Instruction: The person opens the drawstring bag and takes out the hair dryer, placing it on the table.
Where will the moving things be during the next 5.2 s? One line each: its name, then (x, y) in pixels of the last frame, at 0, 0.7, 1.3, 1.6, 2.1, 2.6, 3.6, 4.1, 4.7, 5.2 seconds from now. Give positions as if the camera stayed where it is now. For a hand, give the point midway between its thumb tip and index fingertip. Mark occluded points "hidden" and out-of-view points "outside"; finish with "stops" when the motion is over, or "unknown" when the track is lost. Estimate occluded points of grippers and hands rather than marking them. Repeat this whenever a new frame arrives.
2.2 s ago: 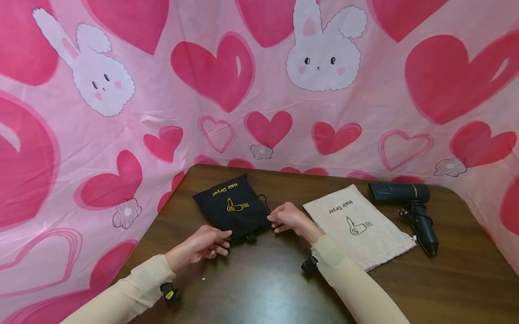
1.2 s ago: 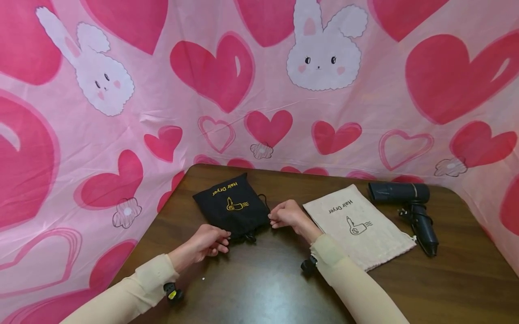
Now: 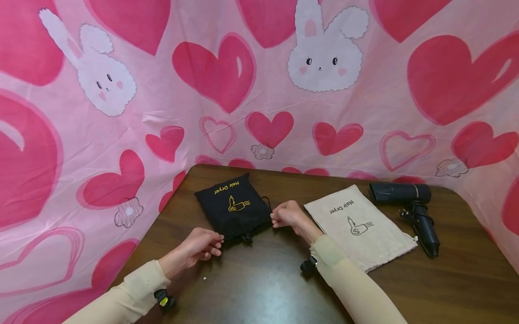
left hand: (222, 243) (219, 243) (217, 245) (216, 244) (215, 243) (217, 245) (227, 242) (231, 235) (234, 238) (230, 242)

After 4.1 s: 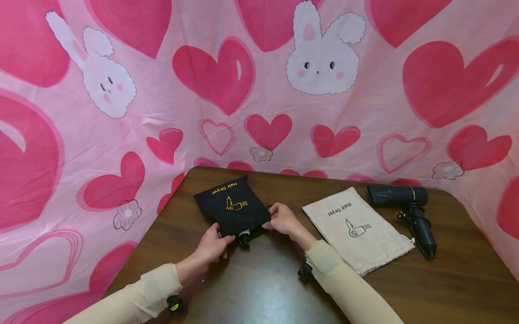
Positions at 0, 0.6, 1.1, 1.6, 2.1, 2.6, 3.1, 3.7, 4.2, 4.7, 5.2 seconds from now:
left hand: (230, 237) (233, 240) (228, 243) (222, 246) (227, 244) (223, 235) (219, 244) (217, 249) (220, 249) (229, 255) (227, 255)
right hand: (266, 223) (270, 216) (272, 215) (271, 215) (268, 217) (271, 216) (274, 216) (276, 215) (277, 215) (277, 216) (281, 212)

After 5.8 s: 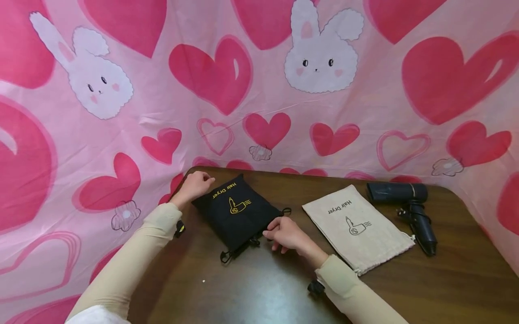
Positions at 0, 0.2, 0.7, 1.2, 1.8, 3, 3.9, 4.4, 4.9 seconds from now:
left hand: (212, 181) (216, 186) (215, 191) (211, 195) stops
right hand: (266, 235) (261, 238) (258, 241) (257, 246) (257, 248) (256, 238) (259, 237) (264, 240) (265, 241)

